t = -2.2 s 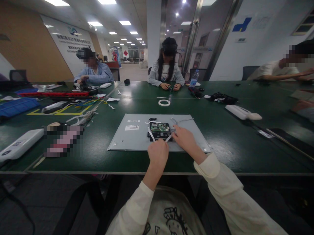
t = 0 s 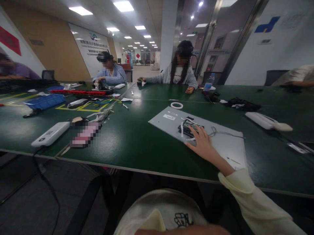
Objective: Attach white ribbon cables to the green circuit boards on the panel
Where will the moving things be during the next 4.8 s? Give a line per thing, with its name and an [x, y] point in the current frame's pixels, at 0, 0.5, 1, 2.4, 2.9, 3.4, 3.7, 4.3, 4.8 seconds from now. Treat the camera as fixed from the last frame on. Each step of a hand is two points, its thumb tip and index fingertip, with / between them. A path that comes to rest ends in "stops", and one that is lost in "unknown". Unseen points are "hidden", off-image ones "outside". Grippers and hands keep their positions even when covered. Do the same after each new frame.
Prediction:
large gray flat panel: [201, 136] [202, 134] [203, 132] [201, 136] [201, 136] [201, 136] [207, 136] [232, 135] [237, 135]
green circuit board with black frame and wires: [192, 131] [191, 130] [190, 129] [195, 130] [195, 130] [195, 130] [198, 130] [219, 127] [234, 131]

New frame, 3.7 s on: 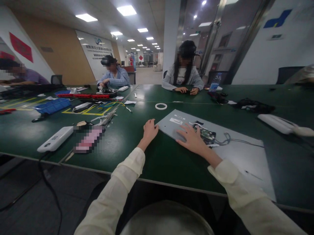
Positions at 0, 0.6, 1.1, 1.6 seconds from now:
large gray flat panel: [216, 142] [245, 141] [250, 140] [249, 135]
green circuit board with black frame and wires: [205, 135] [229, 132] [246, 135] [251, 135]
right hand: [178, 140]/[176, 132] [199, 123]/[205, 120] [214, 123]/[220, 122] [218, 125]/[227, 125]

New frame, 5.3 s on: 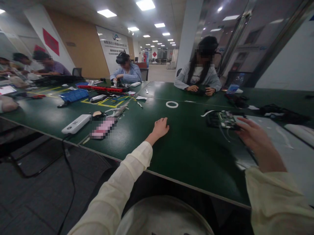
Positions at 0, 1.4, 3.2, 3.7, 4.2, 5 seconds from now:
white ribbon strip: hidden [254, 141] [164, 132] stops
white ribbon strip: hidden hidden hidden hidden [252, 120] [167, 126]
left hand: [168, 126]/[168, 119] [177, 132]/[179, 127] stops

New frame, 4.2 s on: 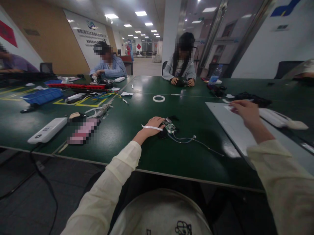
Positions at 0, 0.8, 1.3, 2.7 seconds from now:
white ribbon strip: [229, 108] [154, 122] [157, 123] [157, 125]
left hand: [164, 126]/[165, 121] [163, 126]/[165, 123] [167, 129]/[167, 120] [168, 131]/[167, 120]
right hand: [231, 106]/[229, 105] [156, 121]/[160, 114] [209, 118]/[216, 115] unknown

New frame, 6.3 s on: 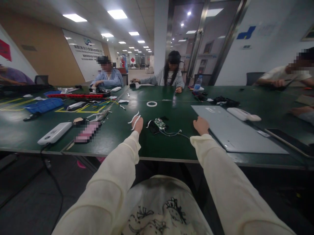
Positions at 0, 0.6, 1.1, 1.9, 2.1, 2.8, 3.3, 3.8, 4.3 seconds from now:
large gray flat panel: [231, 128] [230, 128] [221, 128] [200, 125] [194, 125] [191, 124] [191, 124] [187, 125] [182, 127]
green circuit board with black frame and wires: [158, 125] [160, 124] [160, 124] [159, 124] [158, 126] [153, 131] [151, 130] [150, 122] [152, 117]
white ribbon strip: [135, 122] [147, 128] [146, 129] [143, 128] [141, 128] [134, 131] [131, 131] [128, 129] [130, 125]
white ribbon strip: [133, 118] [150, 124] [149, 126] [146, 123] [144, 124] [138, 127] [135, 127] [133, 124] [134, 120]
left hand: [140, 118]/[142, 121] [160, 125]/[155, 115] [162, 134]/[157, 119] [158, 131]/[157, 123] [157, 132]/[157, 124] [151, 139]/[153, 128] [148, 137]/[150, 123] [148, 133]/[148, 114] [151, 128]/[148, 107]
right hand: [196, 120]/[198, 120] [194, 120]/[196, 118] [191, 118]/[190, 119] [178, 122]/[176, 126] [175, 123]/[174, 128] [173, 125]/[172, 129] [173, 125]/[172, 130] [172, 125]/[170, 130] [168, 128]/[167, 134]

